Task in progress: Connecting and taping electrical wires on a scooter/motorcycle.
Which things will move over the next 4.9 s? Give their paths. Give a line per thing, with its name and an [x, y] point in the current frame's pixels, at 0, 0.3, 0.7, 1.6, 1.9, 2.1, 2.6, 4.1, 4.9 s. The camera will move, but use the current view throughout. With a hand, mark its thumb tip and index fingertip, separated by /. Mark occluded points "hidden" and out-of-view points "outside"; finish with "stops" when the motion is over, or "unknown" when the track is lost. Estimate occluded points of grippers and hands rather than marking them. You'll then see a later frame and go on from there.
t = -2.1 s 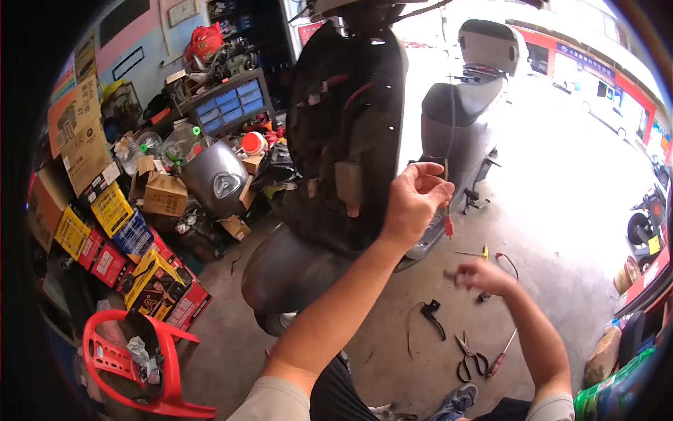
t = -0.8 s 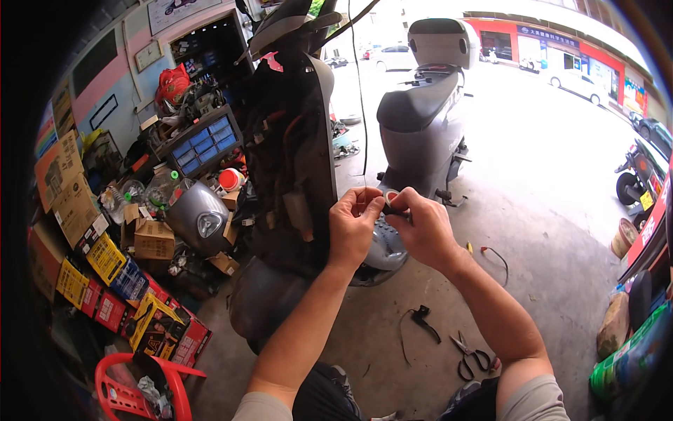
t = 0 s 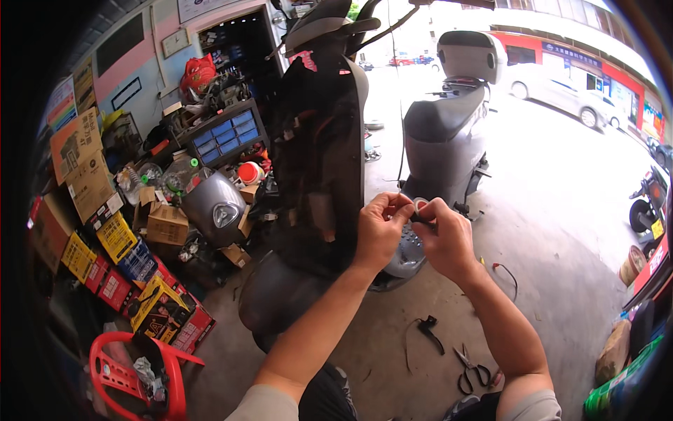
roll of black electrical tape: [421, 210] [421, 211] [417, 212] [421, 200] [430, 207] [435, 199] [408, 198] [416, 197] hidden
left hand: [409, 206]/[408, 204] [410, 204]/[409, 205] [409, 206]/[408, 210] [413, 205]/[412, 208] [414, 205]/[416, 208] [396, 198]/[404, 196] [392, 198]/[393, 200] [399, 202]/[397, 197] [400, 191]/[399, 194]
right hand: [415, 226]/[424, 215] [416, 227]/[425, 215] [416, 229]/[425, 216] [426, 211]/[431, 198] [428, 208]/[428, 201] [434, 203]/[434, 198] [409, 202]/[409, 200] [404, 196]/[403, 196] [412, 194]/[412, 196]

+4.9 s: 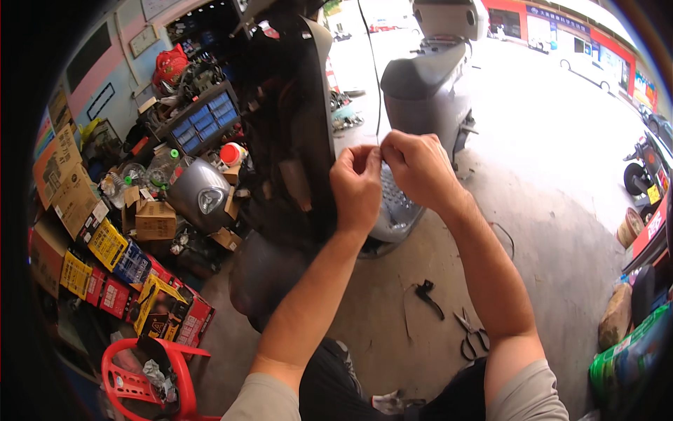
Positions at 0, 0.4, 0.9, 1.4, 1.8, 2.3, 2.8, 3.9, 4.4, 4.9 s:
roll of black electrical tape: hidden hidden [384, 154] [383, 156] [380, 154] [377, 153] [356, 151] [388, 148] [378, 145] [383, 160]
left hand: [376, 149]/[376, 153] [373, 146]/[374, 149] [374, 153]/[379, 152] [375, 150]/[374, 154] [369, 148]/[370, 154] [373, 156]/[371, 157] [378, 159]/[366, 169] [382, 156]/[380, 152] [382, 156]/[383, 158] [375, 157]/[376, 158]
right hand: [390, 151]/[391, 153] [388, 149]/[388, 148] [394, 153]/[392, 152] [389, 157]/[386, 156] [384, 159]/[383, 157] [383, 155]/[381, 142] [373, 149]/[365, 149] [398, 156]/[397, 152] [392, 148]/[385, 142] [389, 138]/[372, 132]

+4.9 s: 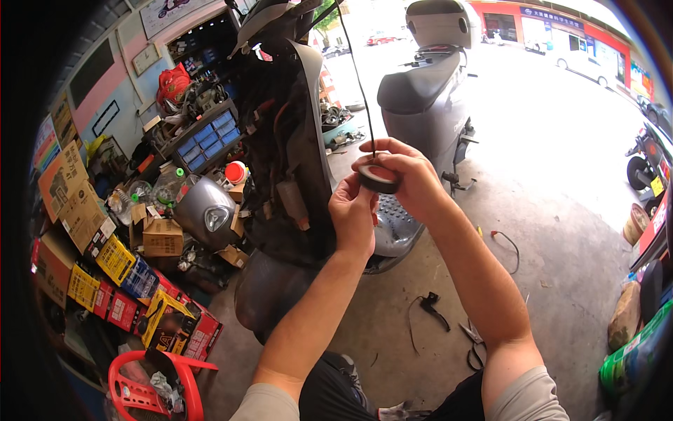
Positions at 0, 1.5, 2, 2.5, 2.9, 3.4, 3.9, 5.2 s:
roll of black electrical tape: [379, 178] [405, 170] [399, 170] [392, 170] [397, 173] [391, 171] [396, 169] [357, 177]
thin black cable with red connector: [373, 145] [389, 148] [386, 145] [381, 147] [379, 147] [377, 148] [379, 150] [366, 155]
left hand: [371, 175]/[372, 175] [392, 159]/[388, 166] [385, 159]/[381, 164] [380, 158]/[376, 166] [389, 157]/[381, 163] [383, 156]/[374, 160] [384, 159]/[375, 166] [379, 187]/[372, 189]
right hand: [383, 156]/[366, 150] [405, 181]/[405, 172] [401, 182]/[405, 171] [395, 182]/[397, 174] [396, 181]/[398, 175] [394, 180]/[395, 173] [397, 178]/[398, 168] [378, 176]/[368, 169]

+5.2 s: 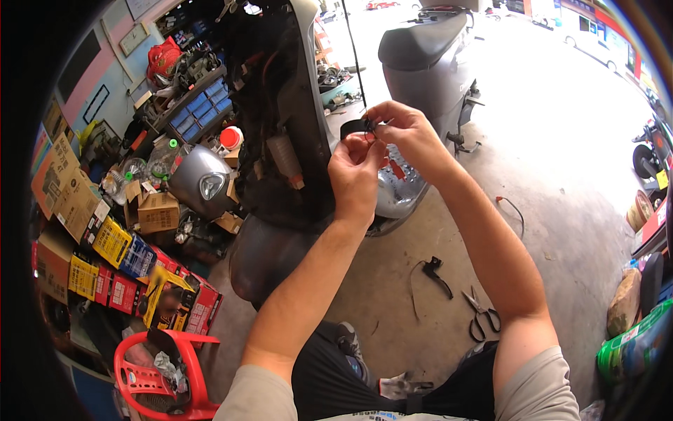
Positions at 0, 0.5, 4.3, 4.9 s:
roll of black electrical tape: [355, 129] [376, 154] hidden [392, 143]
thin black cable with red connector: [365, 105] [384, 96] hidden [379, 99]
left hand: [380, 140]/[372, 143] [383, 138]/[376, 136] [399, 109]/[395, 109] [381, 112]/[382, 115]
right hand: [379, 129]/[368, 121] [398, 111]/[377, 114] [398, 148]/[402, 137] [396, 132]/[394, 123]

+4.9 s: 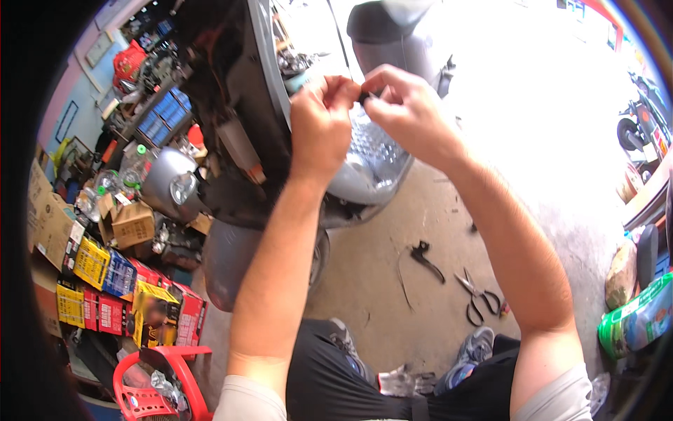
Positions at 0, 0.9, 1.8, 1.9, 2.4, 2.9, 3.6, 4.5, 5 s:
roll of black electrical tape: [368, 98] [379, 88] [432, 343] [433, 347] [434, 362] stops
thin black cable with red connector: [348, 68] [354, 73] [356, 82] [357, 81] [357, 81] [349, 82] [360, 78] [379, 69] [373, 68]
left hand: [351, 83]/[354, 86] [359, 88]/[361, 86] [368, 103]/[362, 90] [368, 106]/[359, 92] [368, 105]/[355, 92] [369, 106]/[345, 93] [370, 105]/[346, 96] [362, 106]/[353, 95] [359, 103]/[362, 104]
right hand: [371, 104]/[368, 95] [367, 95]/[365, 103] [421, 312]/[420, 302] [427, 333]/[425, 324] [387, 104]/[388, 106] [358, 88]/[359, 98] [357, 92]/[359, 98] [370, 76]/[366, 91] [368, 90]/[363, 95]

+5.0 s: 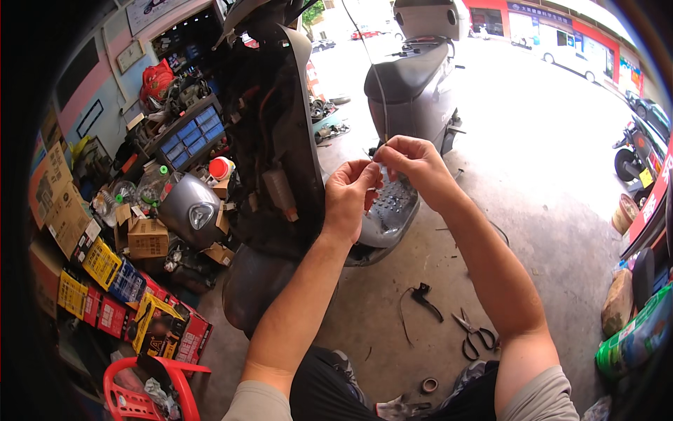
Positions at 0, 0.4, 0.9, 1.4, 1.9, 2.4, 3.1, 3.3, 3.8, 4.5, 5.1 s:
thin black cable with red connector: [386, 137] [379, 142] [379, 143] [374, 133] [378, 130] [375, 128] [377, 126] [379, 126] [383, 125] [367, 125] [381, 129]
left hand: [374, 165]/[376, 165] [376, 162]/[382, 168] [382, 165]/[388, 165] [369, 161]/[375, 164] [372, 147]/[371, 149] [375, 144]/[374, 148] [379, 144]/[378, 143] [379, 143]/[378, 142] [381, 142]/[379, 140] [367, 134]/[373, 140] [379, 140]/[385, 144]
right hand: [382, 155]/[378, 159] [388, 164]/[386, 159] [400, 144]/[398, 145] [375, 136]/[370, 139] [383, 145]/[384, 146] [383, 145]/[380, 146] [384, 138]/[384, 148] [384, 139]/[385, 147] [390, 138]/[390, 145] [387, 150]/[387, 137] [392, 145]/[396, 142]

